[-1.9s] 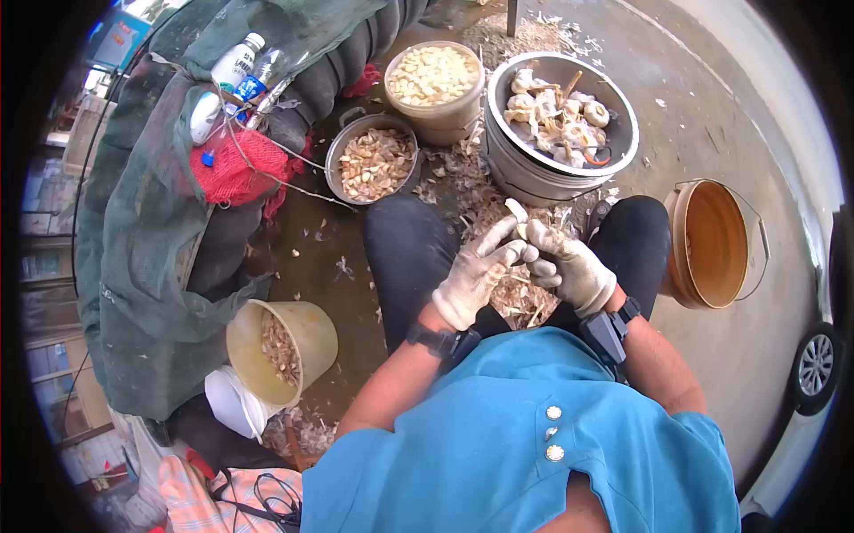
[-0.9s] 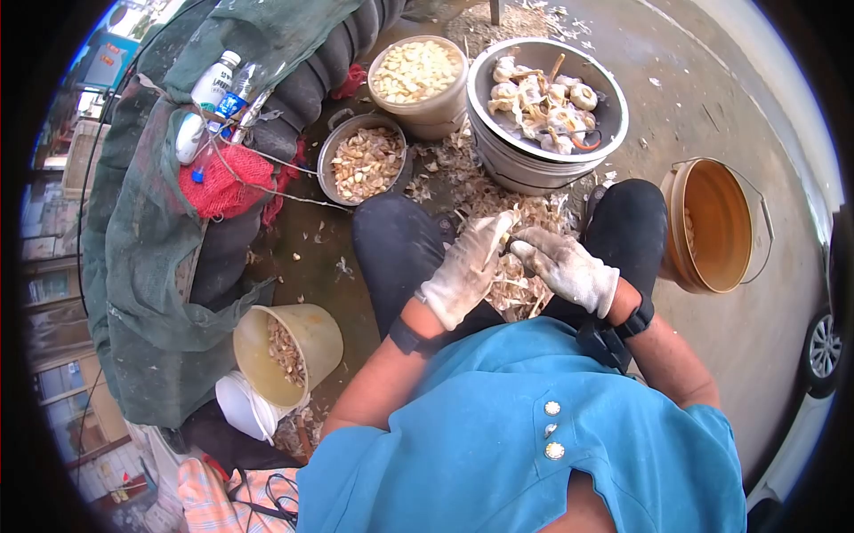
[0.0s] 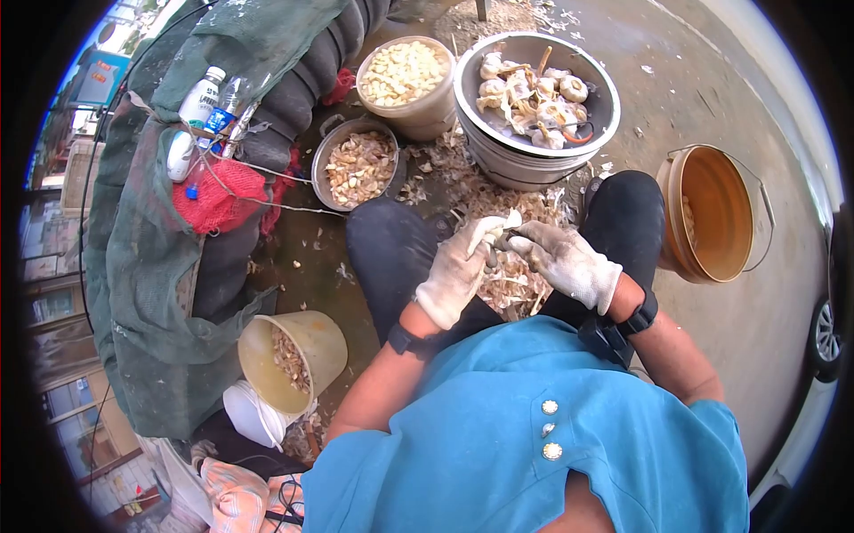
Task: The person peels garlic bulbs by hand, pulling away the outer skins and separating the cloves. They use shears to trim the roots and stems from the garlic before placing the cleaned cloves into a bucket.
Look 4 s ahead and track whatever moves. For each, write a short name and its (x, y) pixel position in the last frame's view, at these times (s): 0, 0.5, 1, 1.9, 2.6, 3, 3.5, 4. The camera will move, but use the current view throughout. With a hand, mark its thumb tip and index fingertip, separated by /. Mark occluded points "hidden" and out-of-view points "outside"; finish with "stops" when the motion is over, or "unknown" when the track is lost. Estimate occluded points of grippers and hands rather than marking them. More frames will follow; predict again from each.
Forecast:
small dark knife: (507, 233) hidden hidden (517, 253) (524, 237) (534, 226) (558, 225) hidden
garlic clove: (512, 220) (517, 233) (507, 221) (524, 243) (511, 232) (514, 243) (528, 244) (535, 238)
left hand: (491, 242)/(503, 221) (498, 247)/(511, 235) (488, 237)/(502, 229) (503, 257)/(524, 243) (507, 244)/(513, 224) (518, 257)/(523, 252) (516, 245)/(523, 247) (514, 252)/(522, 250)
right hand: (523, 248)/(516, 238) (519, 255)/(510, 250) (531, 258)/(522, 253) (527, 259)/(517, 262) (531, 237)/(534, 234) (525, 235)/(532, 230) (538, 232)/(535, 242) (546, 225)/(540, 239)

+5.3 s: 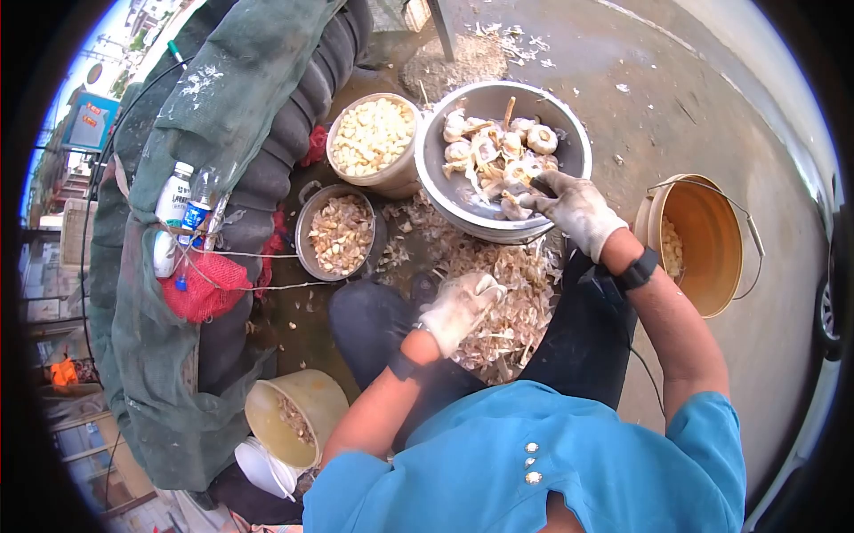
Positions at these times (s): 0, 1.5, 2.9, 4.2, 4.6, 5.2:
red-handled shears: hidden (524, 175) (471, 324) hidden hidden hidden
garlic bulb with stem: (516, 204) (452, 235) (440, 294) (479, 323) stops
left hand: (493, 296)/(495, 294) (446, 221)/(454, 214) (404, 286)/(439, 281) (451, 307)/(482, 311) (464, 314)/(479, 308) (469, 312)/(484, 301)
right hand: (531, 200)/(539, 187) (539, 163)/(540, 149) (478, 314)/(473, 314) (474, 346)/(475, 337) (476, 342)/(484, 342) (480, 363)/(485, 347)

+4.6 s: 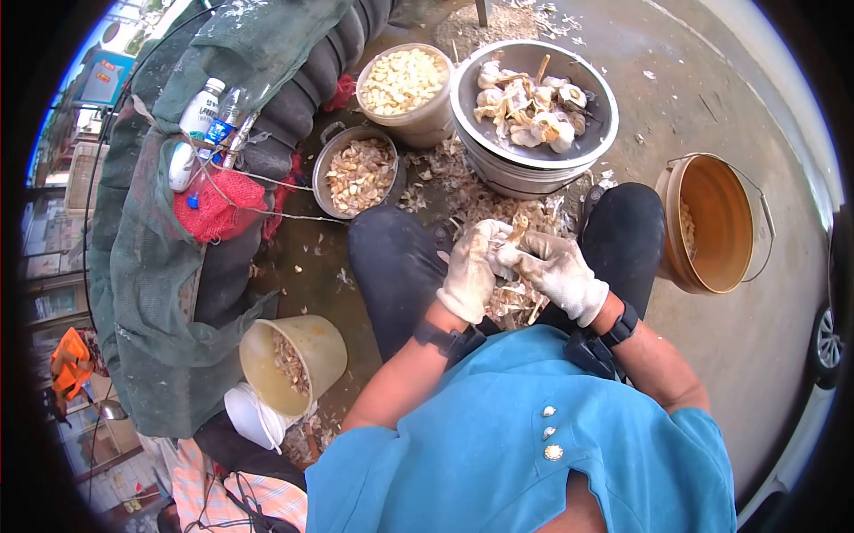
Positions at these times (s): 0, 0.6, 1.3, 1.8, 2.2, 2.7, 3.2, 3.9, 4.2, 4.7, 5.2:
garlic bulb with stem: (504, 251) (504, 247) (482, 239) (485, 251) (495, 258) (504, 261) (496, 254) (493, 251) (499, 256) stops
left hand: (493, 235)/(507, 233) (500, 229)/(513, 225) (468, 206)/(490, 211) (466, 216)/(488, 232) (506, 251)/(496, 236) (522, 268)/(511, 246) (492, 234)/(497, 233) (489, 230)/(498, 237) (501, 240)/(501, 240) (509, 247)/(512, 248) (508, 251)/(494, 241)
right hand: (506, 260)/(511, 265) (507, 284)/(511, 271) (523, 257)/(520, 249) (520, 263)/(512, 258) (512, 274)/(510, 270) (513, 279)/(511, 278) (496, 303)/(512, 294) (523, 266)/(512, 258) (518, 268)/(509, 265) (513, 281)/(520, 300) (503, 283)/(503, 278)

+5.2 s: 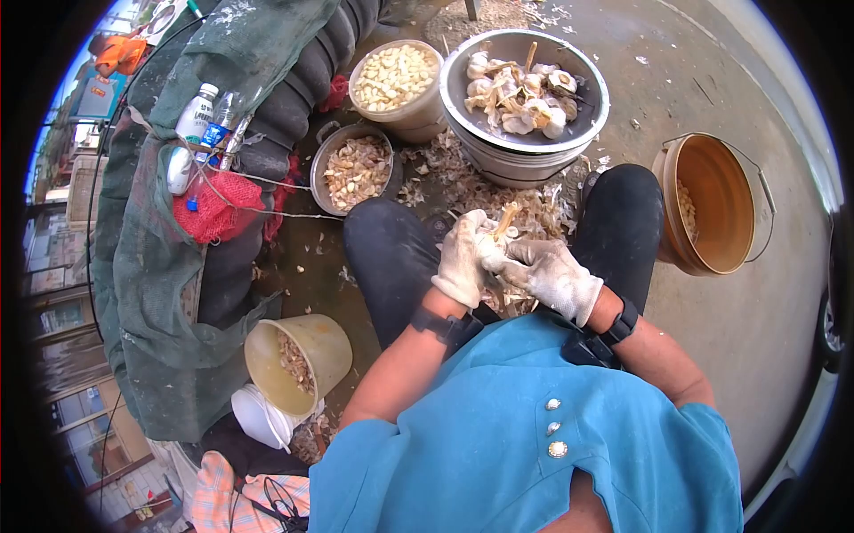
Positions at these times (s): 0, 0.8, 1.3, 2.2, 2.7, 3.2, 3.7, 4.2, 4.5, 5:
garlic bulb with stem: (492, 248) (474, 243) (484, 262) (494, 210) (477, 156) (446, 122) (458, 107) (450, 100) (452, 102) (454, 95)
left hand: (502, 236)/(488, 227) (451, 199)/(492, 217) (463, 212)/(497, 238) (481, 178)/(506, 197) (490, 154)/(488, 153) (431, 99)/(454, 103) (451, 82)/(467, 86) (436, 74)/(452, 83) (442, 77)/(457, 88) (445, 71)/(467, 89)
right hand: (497, 266)/(497, 263) (498, 270)/(495, 252) (508, 265)/(502, 258) (498, 203)/(492, 220) (470, 212)/(485, 210) (489, 116)/(485, 119) (478, 99)/(468, 104) (479, 95)/(471, 101) (471, 97)/(464, 100) (466, 87)/(454, 94)

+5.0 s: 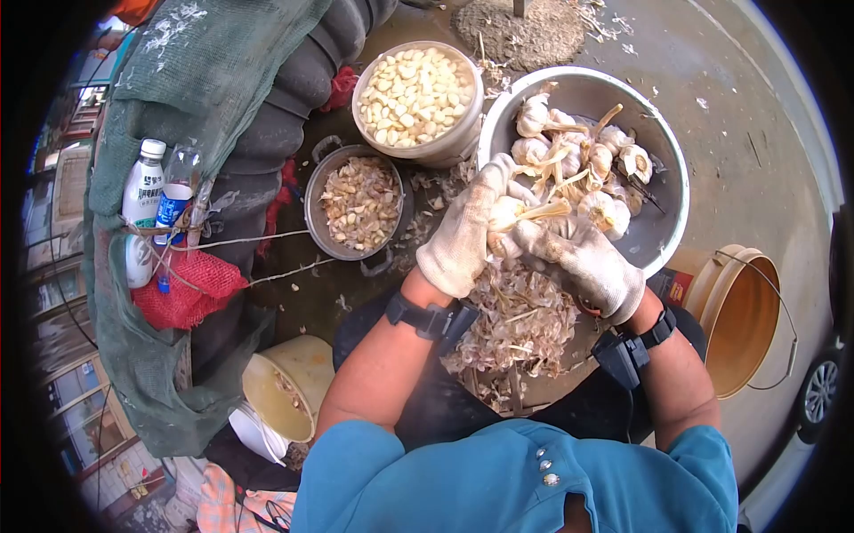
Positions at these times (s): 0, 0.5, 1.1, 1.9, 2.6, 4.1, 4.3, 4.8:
red-handled shears: (567, 282) (558, 282) hidden hidden (561, 285) (550, 267) (544, 275) (546, 274)
garlic bulb with stem: (507, 224) (506, 223) (496, 207) (492, 211) (504, 219) (508, 218) (506, 212) (522, 204)
left hand: (498, 169)/(525, 200) (507, 180)/(524, 197) (473, 161)/(507, 169) (475, 163)/(498, 172) (501, 178)/(519, 188) (492, 169)/(517, 184) (489, 163)/(525, 169) (502, 174)/(531, 168)
right hand: (532, 239)/(507, 219) (528, 230)/(510, 225) (492, 290)/(504, 275) (532, 232)/(513, 224) (520, 235)/(506, 229) (530, 208)/(521, 199) (550, 194)/(534, 193) (562, 189)/(539, 181)

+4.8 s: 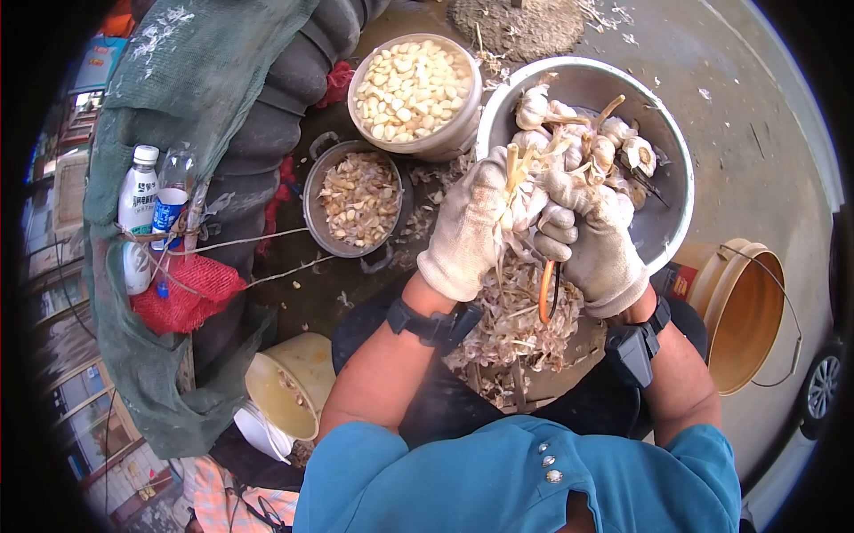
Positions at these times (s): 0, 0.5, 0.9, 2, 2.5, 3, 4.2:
red-handled shears: (547, 273) (545, 293) (575, 273) (564, 288) (558, 282) (540, 234) (535, 240)
garlic bulb with stem: (522, 201) (467, 185) (475, 193) (507, 215) (501, 207) (486, 202) (498, 220)
left hand: (500, 170)/(531, 163) (488, 169)/(488, 155) (446, 146)/(479, 158) (505, 176)/(512, 190) (483, 164)/(503, 178) (450, 148)/(504, 180) (490, 169)/(507, 182)
right hand: (563, 184)/(539, 177) (532, 239)/(513, 242) (522, 229)/(525, 220) (523, 231)/(508, 230) (518, 231)/(509, 239) (518, 245)/(517, 248) (515, 242)/(506, 243)

